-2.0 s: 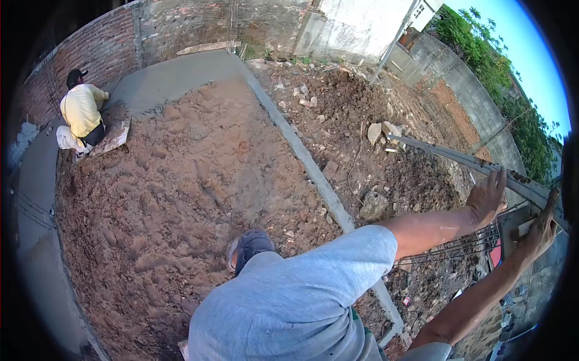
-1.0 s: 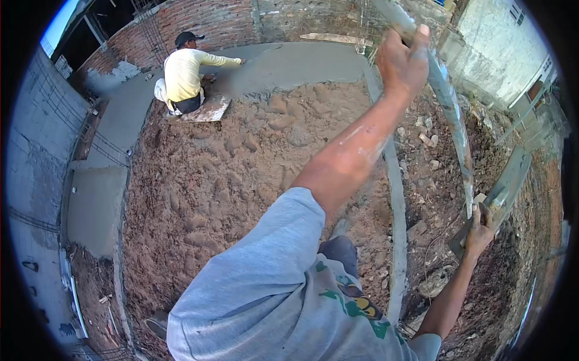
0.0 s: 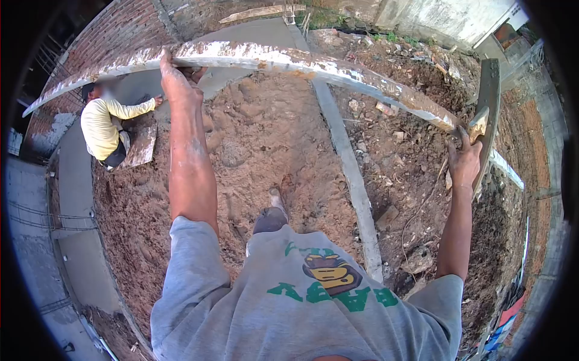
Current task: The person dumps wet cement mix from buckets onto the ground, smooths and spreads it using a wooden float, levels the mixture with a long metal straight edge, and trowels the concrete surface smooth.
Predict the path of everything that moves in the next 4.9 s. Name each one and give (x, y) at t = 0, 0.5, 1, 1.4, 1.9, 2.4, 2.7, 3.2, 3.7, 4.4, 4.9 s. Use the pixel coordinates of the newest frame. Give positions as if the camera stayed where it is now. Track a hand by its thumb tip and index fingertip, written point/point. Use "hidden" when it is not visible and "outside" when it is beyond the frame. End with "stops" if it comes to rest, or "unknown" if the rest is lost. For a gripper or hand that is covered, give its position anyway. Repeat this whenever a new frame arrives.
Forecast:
long rusty white metal straight edge: (249, 56) (270, 23) (306, 21) (310, 12) outside (319, 22) (316, 24) (288, 3) outside outside outside
wooden hand float: (482, 125) (461, 78) (417, 78) (410, 43) (426, 29) (425, 39) (397, 88) (375, 92) stops
left hand: (165, 52)/(178, 52) (192, 28)/(203, 27) (210, 22)/(211, 27) (205, 19)/(205, 25) outside/(228, 1) (287, 4)/(282, 8) (288, 10)/(286, 13) (292, 0)/(293, 4) outside outside (276, 2)/(278, 2)
right hand: (451, 144)/(462, 128) (437, 81)/(440, 68) (416, 55)/(414, 50) (405, 21)/(402, 17) (415, 20)/(413, 18) (417, 27)/(419, 23) (399, 67)/(402, 63) (389, 29)/(391, 20) (364, 3)/outside (352, 11)/(350, 7) (335, 2)/(334, 2)

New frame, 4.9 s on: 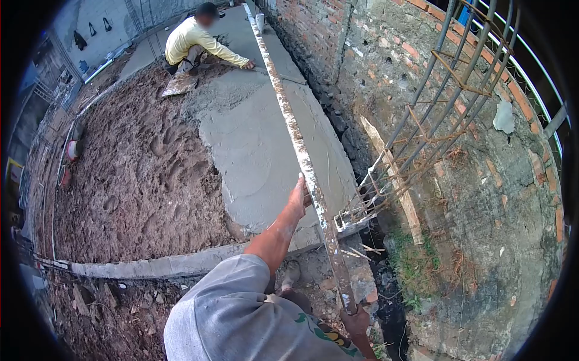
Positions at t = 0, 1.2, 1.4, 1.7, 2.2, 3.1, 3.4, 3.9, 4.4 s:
long rusty white metal straight edge: (295, 135) (295, 133) (295, 138) (292, 138) (290, 115) (302, 159) (302, 169) (296, 167) (295, 157)
left hand: (300, 173)/(315, 180) (251, 249)/(252, 256) (256, 255)/(258, 262) (256, 262)/(256, 269) (257, 250)/(258, 255) (285, 269)/(284, 274) (268, 277)/(266, 281) (273, 275)/(274, 280) (307, 219)/(311, 212)
right hand: (342, 314)/(353, 311) (318, 211)/(328, 209) (316, 207)/(326, 204) (314, 201)/(325, 197) (323, 192)/(333, 188) (313, 198)/(319, 186) (307, 194)/(313, 183) (300, 190)/(305, 180) (325, 277)/(337, 270)

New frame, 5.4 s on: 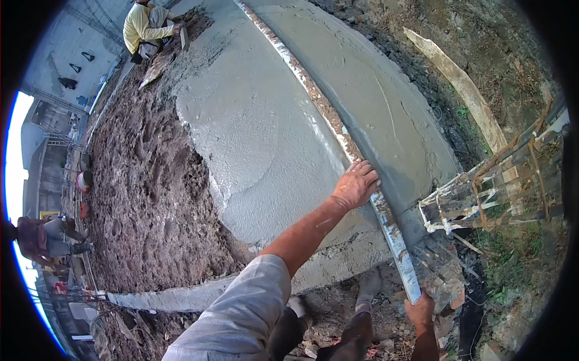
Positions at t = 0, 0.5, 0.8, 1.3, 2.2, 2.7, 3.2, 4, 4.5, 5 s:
long rusty white metal straight edge: (324, 108) (318, 107) (313, 111) (309, 125) (283, 115) (277, 126) (267, 128) (242, 135) (235, 152) (238, 168)
left hand: (378, 181)/(375, 176) (367, 174)/(364, 169) (359, 177)/(358, 171) (345, 179)/(343, 173) (326, 178)/(324, 172) (318, 184)/(315, 179) (304, 182)/(302, 176) (281, 188)/(278, 183) (268, 203)/(267, 198) (258, 194)/(256, 190)
right hand: (408, 298)/(416, 292) (401, 294)/(410, 287) (394, 299)/(403, 291) (381, 304)/(391, 296) (368, 301)/(377, 294) (358, 308)/(370, 301) (350, 305)/(360, 299) (328, 310)/(339, 305) (316, 318)/(326, 314) (306, 313)/(318, 305)

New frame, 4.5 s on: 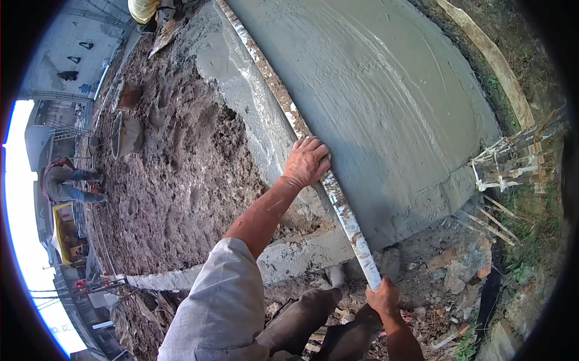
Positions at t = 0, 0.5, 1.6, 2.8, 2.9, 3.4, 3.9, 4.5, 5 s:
long rusty white metal straight edge: (284, 99) (288, 117) (250, 114) (247, 112) (247, 110) (250, 102) (259, 101) (310, 94) (306, 87)
left hand: (328, 155)/(326, 149) (314, 145)/(311, 141) (291, 163)/(289, 158) (283, 164)/(267, 153) (287, 164)/(272, 152) (256, 252)/(246, 239) (289, 262)/(276, 250) (351, 188)/(341, 166) (354, 135)/(347, 122)
right hand: (371, 284)/(381, 280) (360, 279)/(372, 270) (336, 288)/(348, 283) (328, 291)/(343, 283) (328, 291)/(343, 283) (338, 317)/(357, 305) (355, 324)/(369, 319) (407, 294)/(420, 288) (404, 293)/(414, 288)

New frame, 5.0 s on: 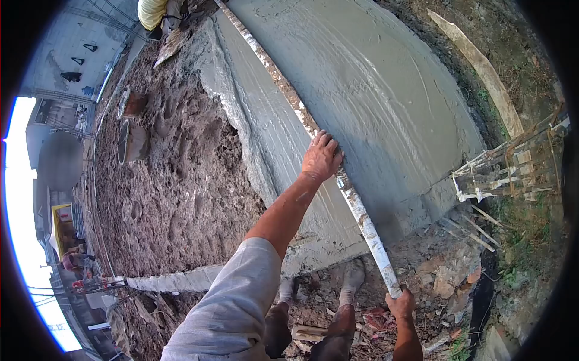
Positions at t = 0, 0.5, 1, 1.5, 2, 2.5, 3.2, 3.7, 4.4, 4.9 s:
long rusty white metal straight edge: (300, 110) (277, 112) (264, 123) (255, 125) (248, 129) (244, 143) (235, 151) (237, 154) (231, 151) (255, 190)
left hand: (342, 153)/(335, 142) (313, 159)/(306, 151) (302, 180)/(297, 170) (291, 180)/(286, 170) (281, 179)/(276, 171) (276, 197)/(271, 188) (264, 200)/(261, 190) (267, 207)/(263, 199) (261, 194)/(258, 185) (213, 250)/(209, 243)
right hand: (389, 294)/(398, 290) (359, 299)/(367, 299) (347, 311)/(355, 309) (339, 310)/(347, 309) (330, 308)/(338, 304) (323, 316)/(332, 312) (314, 320)/(322, 314) (318, 321)/(326, 318) (304, 317)/(320, 310) outside

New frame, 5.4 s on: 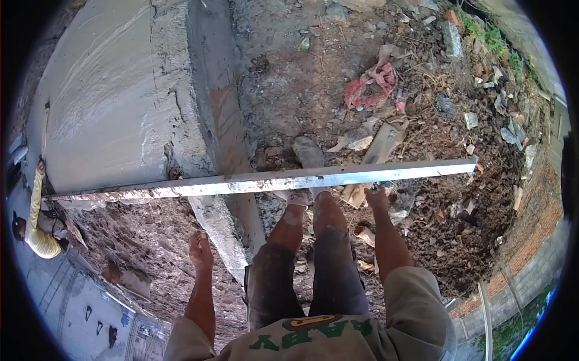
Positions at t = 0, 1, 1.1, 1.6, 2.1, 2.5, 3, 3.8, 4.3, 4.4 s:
wooden hand float: (373, 164) (502, 236) (512, 293) (55, 97) (112, 1) (89, 62) (81, 94) (93, 51) (76, 83) (81, 96)
left hand: (203, 235)/(199, 232) (159, 312)/(165, 303) (166, 314)/(173, 308) (218, 306)/(227, 306) (226, 222)/(248, 216) (228, 216)/(247, 211) (213, 201)/(228, 195) (204, 197)/(222, 194) (56, 179)/(73, 177) (45, 186)/(60, 184)
right hand: (367, 188)/(377, 185) (503, 214)/(509, 210) (522, 261)/(534, 243) (45, 106)/(55, 57) (98, 8)/outside (80, 66)/(88, 49) (96, 81)/(98, 65) (90, 58)/(101, 50) (95, 76)/(99, 60) (108, 84)/(113, 65)

